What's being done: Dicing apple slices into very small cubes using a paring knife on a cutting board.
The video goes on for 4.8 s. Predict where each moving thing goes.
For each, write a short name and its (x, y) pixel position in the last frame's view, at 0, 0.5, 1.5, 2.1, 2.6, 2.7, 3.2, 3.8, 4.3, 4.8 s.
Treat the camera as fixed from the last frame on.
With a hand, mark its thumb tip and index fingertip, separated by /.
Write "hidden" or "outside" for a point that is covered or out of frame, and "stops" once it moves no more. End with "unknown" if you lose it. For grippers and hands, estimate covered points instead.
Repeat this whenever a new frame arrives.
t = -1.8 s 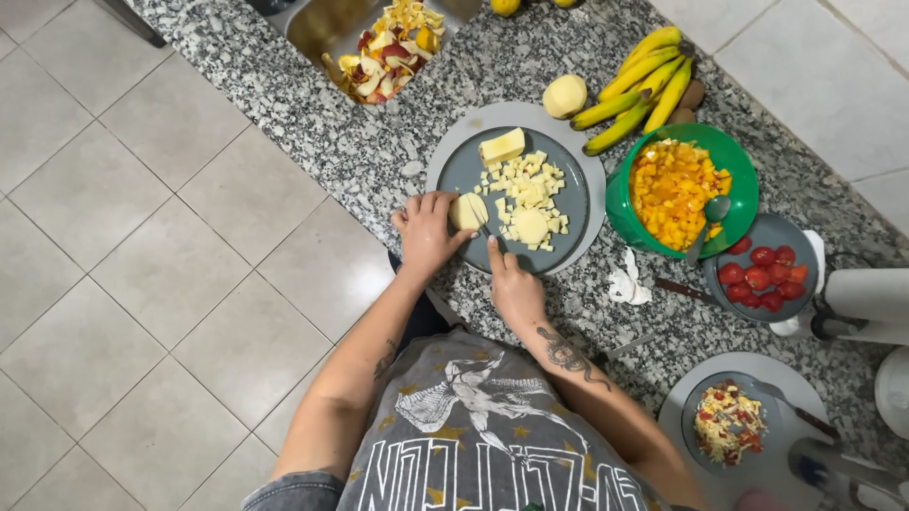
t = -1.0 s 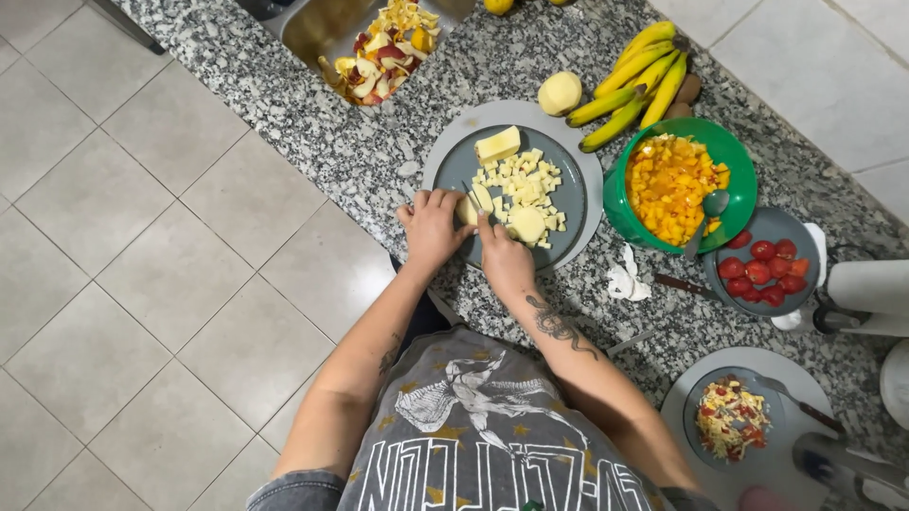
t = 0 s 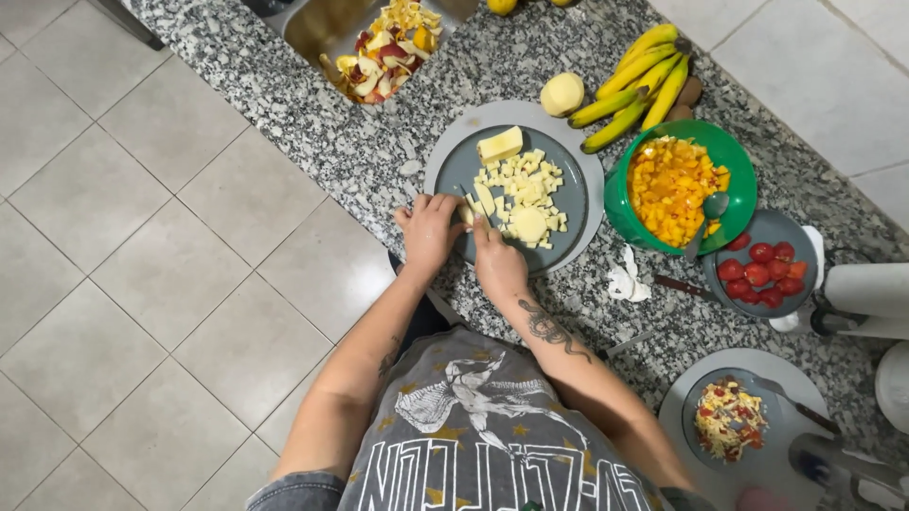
paring knife: (470, 207) (483, 232) (484, 241) (534, 246) (515, 247) (514, 243) (497, 217) (493, 210) (501, 237) (483, 210)
left hand: (464, 229)/(459, 206) (463, 229)/(457, 209) (462, 224)/(457, 204) (491, 229)/(486, 187) (471, 235)/(478, 195) (468, 243)/(472, 202) (470, 237)/(469, 199) (481, 229)/(474, 198) stops
right hand: (485, 247)/(478, 219) (498, 278)/(494, 250) (499, 285)/(493, 258) (545, 288)/(540, 265) (528, 284)/(519, 263) (524, 279)/(519, 257) (508, 261)/(506, 234) (503, 250)/(498, 224) (512, 276)/(507, 250) (495, 247)/(489, 221)

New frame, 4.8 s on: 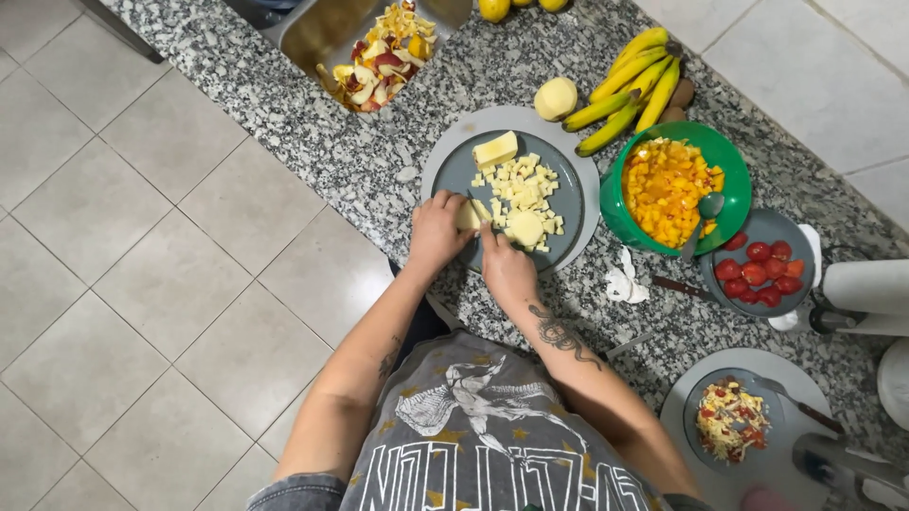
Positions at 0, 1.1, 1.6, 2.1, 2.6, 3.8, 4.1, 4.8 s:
paring knife: (479, 214) (468, 205) (485, 234) (464, 208) (478, 238) (492, 234) (550, 218) (514, 256)
peeled apple slice: (470, 214) (461, 207) (464, 206) (458, 208) (461, 206) (472, 199) (497, 191) (475, 195)
round peeled apple slice: (525, 229) (525, 229) (525, 229) (525, 229) (525, 229) (525, 229) (525, 229) (461, 217)
left hand: (473, 235)/(464, 202) (464, 224)/(452, 195) (463, 223)/(451, 194) (458, 224)/(446, 198) (458, 223)/(444, 199) (466, 212)/(459, 186) (501, 212)/(503, 186) (452, 220)/(456, 214)
right hand: (491, 250)/(486, 225) (486, 238)/(478, 218) (499, 270)/(490, 248) (481, 239)/(473, 219) (495, 279)/(486, 253) (508, 271)/(502, 246) (557, 255)/(557, 232) (535, 289)/(524, 272)

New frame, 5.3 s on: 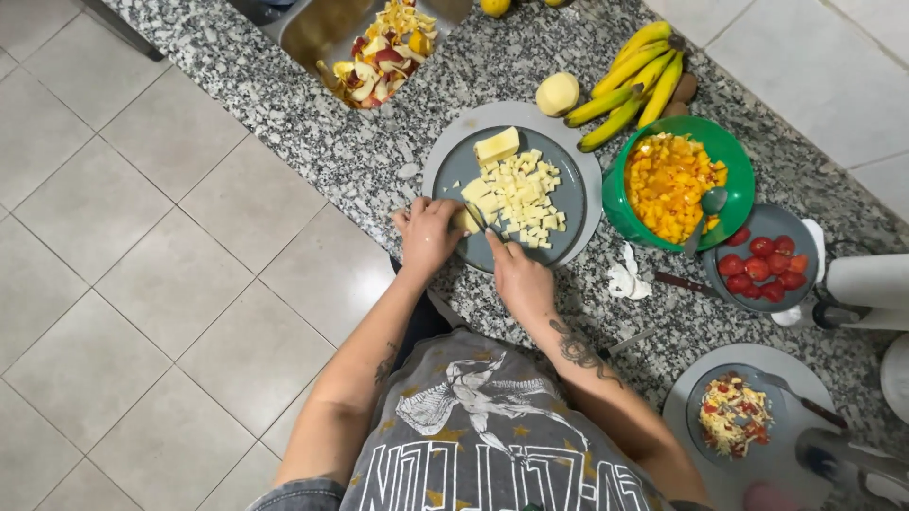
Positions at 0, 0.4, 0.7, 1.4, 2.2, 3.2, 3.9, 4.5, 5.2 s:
paring knife: (480, 221) (474, 214) (485, 240) (463, 222) (497, 234) (491, 233) (485, 240) (464, 222) (475, 224)
right hand: (501, 258)/(491, 235) (489, 253)/(480, 226) (501, 278)/(494, 253) (478, 256)/(469, 229) (513, 271)/(505, 249) (510, 280)/(503, 253) (500, 280)/(491, 253) (479, 253)/(471, 229) (492, 263)/(483, 235)

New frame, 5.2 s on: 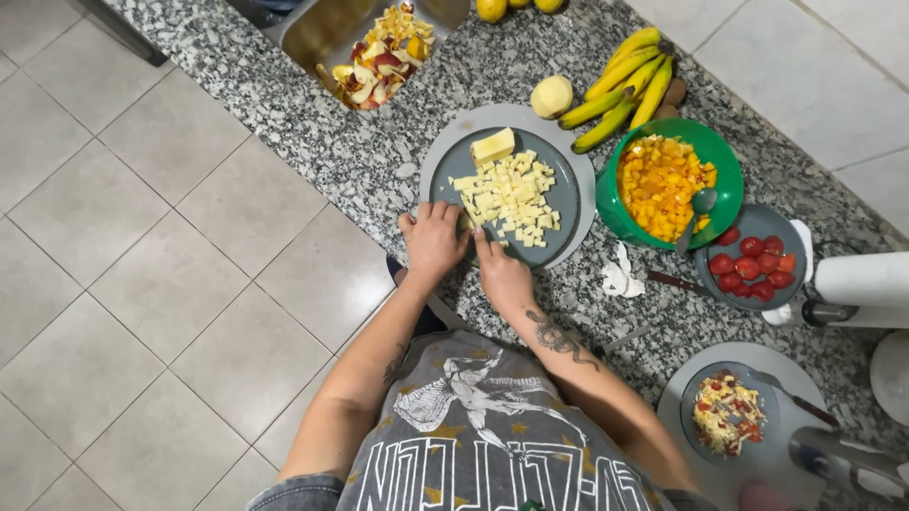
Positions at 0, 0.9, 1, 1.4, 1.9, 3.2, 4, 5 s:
paring knife: (472, 221) (463, 222) (460, 221) (494, 233) (559, 210) (522, 236) (524, 217) (519, 215)
rectangular apple core: (493, 146) (493, 146) (493, 146) (493, 146) (493, 146) (498, 142) (468, 209) (471, 210)
pile of diced apple: (511, 194) (511, 194) (511, 194) (511, 194) (511, 194) (511, 194) (528, 190) (531, 188)
left hand: (468, 235)/(457, 216) (460, 228)/(448, 211) (459, 227)/(448, 211) (466, 217)/(453, 189) (509, 206)/(522, 184) (494, 161)/(492, 135) (475, 242)/(469, 207) (464, 237)/(486, 200)
right hand: (488, 261)/(479, 233) (478, 255)/(470, 233) (478, 255)/(468, 236) (513, 266)/(503, 243) (574, 251)/(568, 229) (541, 263)/(528, 245) (541, 247)/(533, 228) (532, 252)/(531, 231)

